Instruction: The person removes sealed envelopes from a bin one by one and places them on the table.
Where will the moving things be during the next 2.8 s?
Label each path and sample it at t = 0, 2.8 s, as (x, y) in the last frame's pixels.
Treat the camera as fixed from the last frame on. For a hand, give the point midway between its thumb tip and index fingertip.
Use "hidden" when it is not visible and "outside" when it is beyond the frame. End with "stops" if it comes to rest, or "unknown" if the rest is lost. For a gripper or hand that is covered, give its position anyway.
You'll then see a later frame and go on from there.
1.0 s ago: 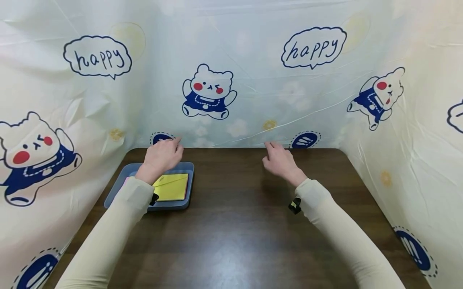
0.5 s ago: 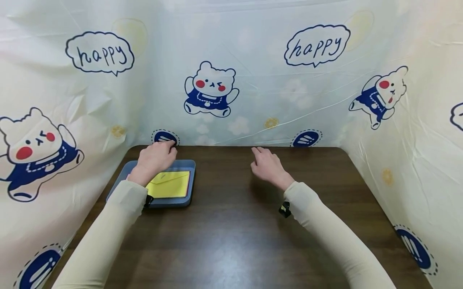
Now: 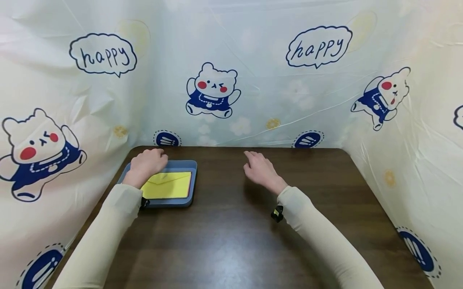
left hand: (155, 154) (128, 174)
right hand: (239, 157) (175, 187)

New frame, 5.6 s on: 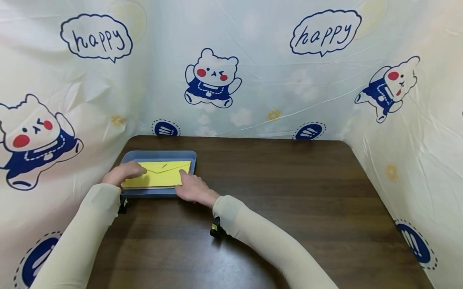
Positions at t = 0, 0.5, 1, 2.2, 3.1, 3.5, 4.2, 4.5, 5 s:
yellow envelope: (157, 174) (158, 173) (161, 172) (168, 167) (175, 168) (178, 167) (184, 165) (187, 165) (192, 164)
left hand: (131, 169) (135, 172) (137, 172) (143, 169) (147, 166) (150, 166) (155, 164) (159, 165) (164, 164)
right hand: (170, 179) (173, 175) (177, 172) (189, 167) (196, 170) (198, 167) (204, 165) (207, 165) (212, 166)

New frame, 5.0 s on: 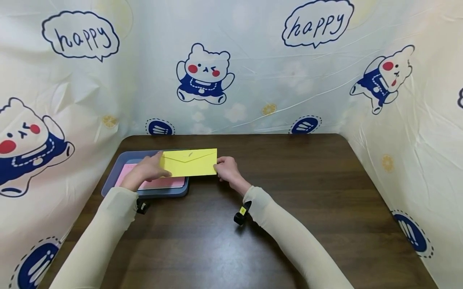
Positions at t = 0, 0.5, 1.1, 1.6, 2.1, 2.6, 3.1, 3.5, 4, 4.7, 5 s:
yellow envelope: (187, 163) (194, 162) (201, 162) (205, 161) (209, 159) (215, 159) (222, 159) (227, 158) stops
left hand: (159, 164) (165, 163) (171, 164) (175, 161) (178, 162) (179, 184) (179, 188) (180, 191) stops
right hand: (208, 164) (214, 164) (220, 165) (225, 165) (230, 163) (237, 163) (243, 162) (247, 161) stops

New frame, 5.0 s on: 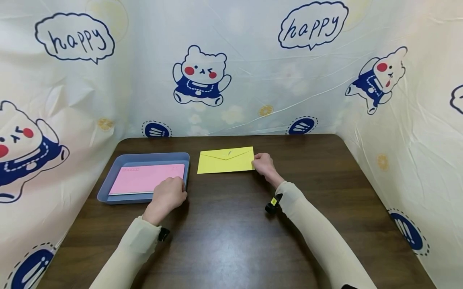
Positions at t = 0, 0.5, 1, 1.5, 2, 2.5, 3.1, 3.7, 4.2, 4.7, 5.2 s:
yellow envelope: (226, 161) (227, 161) (228, 161) (227, 161) (226, 161) (226, 161) (225, 160) (225, 155) (225, 152) stops
right hand: (247, 161) (247, 163) (249, 164) (250, 165) (248, 163) (239, 172) (236, 172) (235, 167) (235, 164) stops

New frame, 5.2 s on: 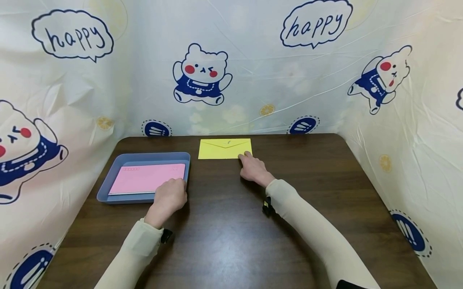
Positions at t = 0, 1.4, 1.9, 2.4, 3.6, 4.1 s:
left hand: (176, 195) (175, 196) (175, 196) (177, 196) (172, 188) (164, 189)
right hand: (235, 161) (234, 160) (234, 160) (232, 160) (213, 162) (205, 165)

